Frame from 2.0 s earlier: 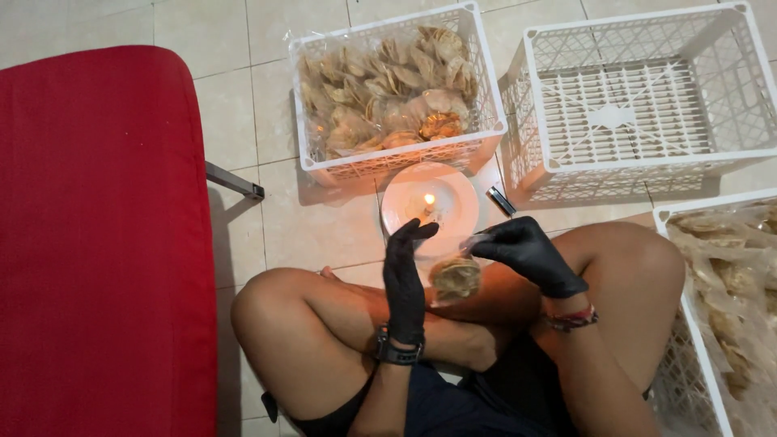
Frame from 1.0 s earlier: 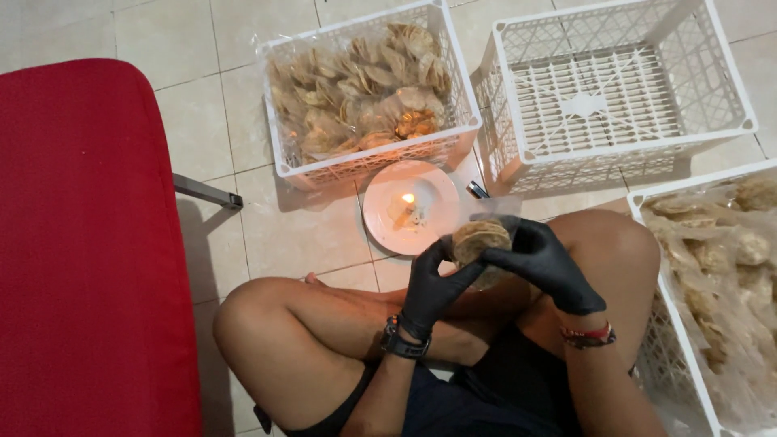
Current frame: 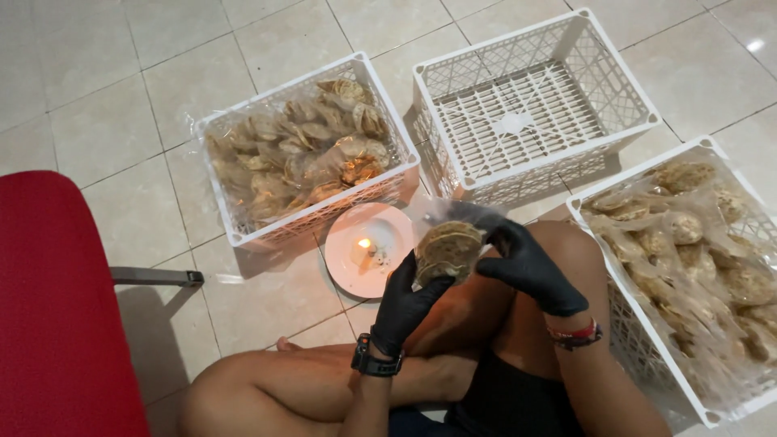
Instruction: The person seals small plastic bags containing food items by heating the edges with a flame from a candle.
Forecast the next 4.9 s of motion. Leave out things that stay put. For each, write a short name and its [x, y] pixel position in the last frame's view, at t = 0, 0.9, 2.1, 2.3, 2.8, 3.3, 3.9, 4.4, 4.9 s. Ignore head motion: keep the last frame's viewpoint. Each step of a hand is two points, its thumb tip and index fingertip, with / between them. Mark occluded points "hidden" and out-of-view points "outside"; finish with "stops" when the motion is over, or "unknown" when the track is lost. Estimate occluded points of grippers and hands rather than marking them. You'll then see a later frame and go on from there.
small clear bag of round crackers: [448, 250] [439, 259] [492, 205] [501, 146] [479, 168] [482, 166] [481, 170] stops
left hand: [456, 277]/[439, 246] [441, 282]/[428, 249] [460, 279]/[425, 233] [438, 295]/[419, 262] [436, 306]/[426, 277] stops
right hand: [463, 266]/[462, 215] [462, 228]/[464, 222] [500, 186]/[504, 179] [504, 137]/[502, 134] [480, 158]/[481, 161] [481, 174]/[480, 172] [494, 157]/[485, 164] [481, 160]/[477, 163] [476, 169]/[477, 170]

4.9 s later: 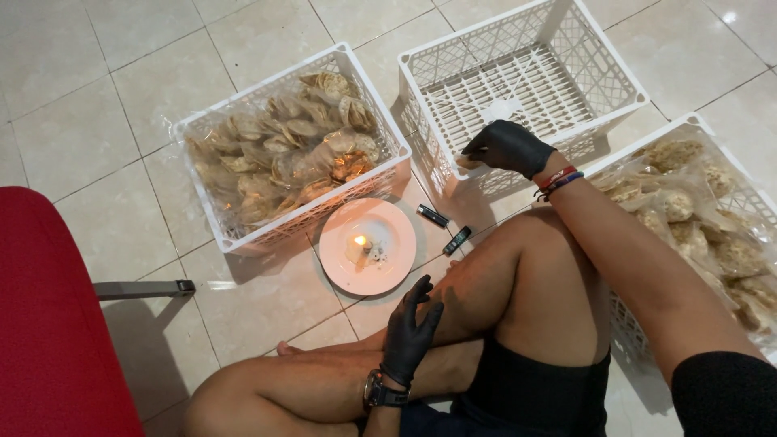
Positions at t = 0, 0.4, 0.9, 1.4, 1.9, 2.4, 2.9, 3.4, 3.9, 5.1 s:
small clear bag of round crackers: [351, 165] [351, 165] [351, 165] [351, 165] [351, 165] [351, 165] [351, 165] [350, 158] [393, 145] [422, 329]
left hand: [439, 306]/[426, 276] [439, 305]/[425, 277] [438, 304]/[425, 276] [438, 304]/[425, 277] [438, 304]/[425, 276] [437, 310]/[427, 280] [252, 300]/[230, 271] [265, 285]/[247, 263] [271, 301]/[260, 277] [362, 292]/[368, 276]
right hand: [467, 158]/[468, 160] [469, 157]/[475, 162] [477, 147]/[474, 147] [479, 144]/[473, 140] [463, 159]/[468, 152] [475, 144]/[473, 120] [387, 147]/[382, 121] [348, 124]/[350, 118] [398, 90]/[399, 94] [429, 270]/[408, 258]

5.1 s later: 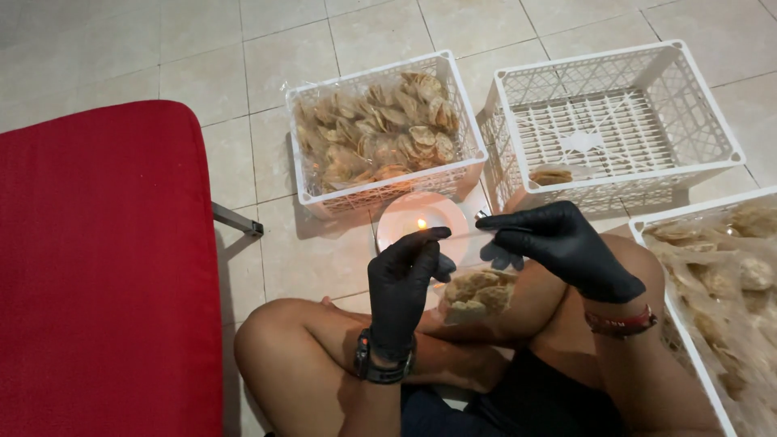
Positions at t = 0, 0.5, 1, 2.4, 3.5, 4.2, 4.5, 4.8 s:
small clear bag of round crackers: [478, 294] [474, 290] [474, 284] [477, 267] [477, 267] [478, 266] [460, 271] [457, 264]
left hand: [437, 243]/[445, 231] [437, 255]/[452, 265] [444, 267]/[443, 276] [446, 252]/[452, 248] [454, 261]/[440, 248] [452, 243]/[456, 243] [438, 242]/[443, 244] [424, 239]/[435, 238]
right hand: [501, 238]/[486, 221] [521, 248]/[506, 254] [501, 258]/[498, 257] [510, 243]/[498, 208] [481, 245]/[483, 235] [486, 236]/[491, 224] [478, 226]/[474, 232] [475, 224]/[473, 225]

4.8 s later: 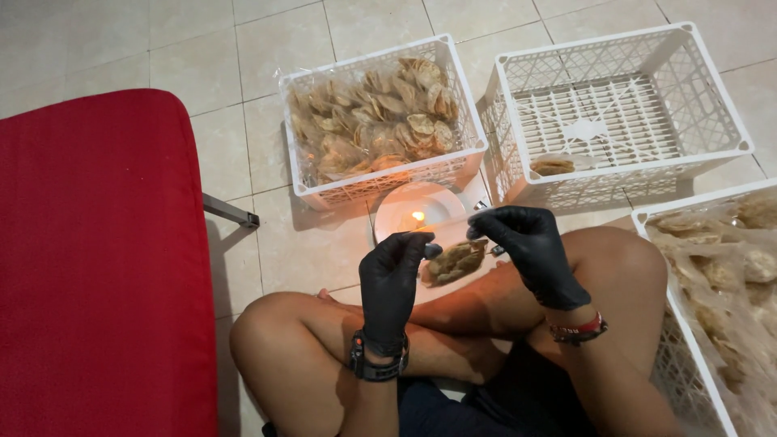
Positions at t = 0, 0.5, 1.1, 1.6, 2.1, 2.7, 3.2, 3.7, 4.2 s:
small clear bag of round crackers: [455, 261] [452, 262] [448, 259] [423, 269] [417, 259] [413, 262] [413, 261] [420, 256] [414, 262]
left hand: [422, 235]/[433, 235] [422, 236]/[430, 232] [412, 242]/[420, 237] [395, 253]/[399, 251] [390, 249]/[393, 246] [382, 257]/[384, 257] [382, 256]/[384, 256] [391, 247]/[393, 250] [384, 255]/[386, 257]
right hand: [474, 220]/[472, 221] [457, 218]/[459, 219] [458, 220]/[456, 221] [432, 236]/[434, 238] [425, 227]/[426, 230] [413, 226]/[419, 232] [414, 224]/[420, 231] [425, 221]/[428, 226] [416, 221]/[421, 229]

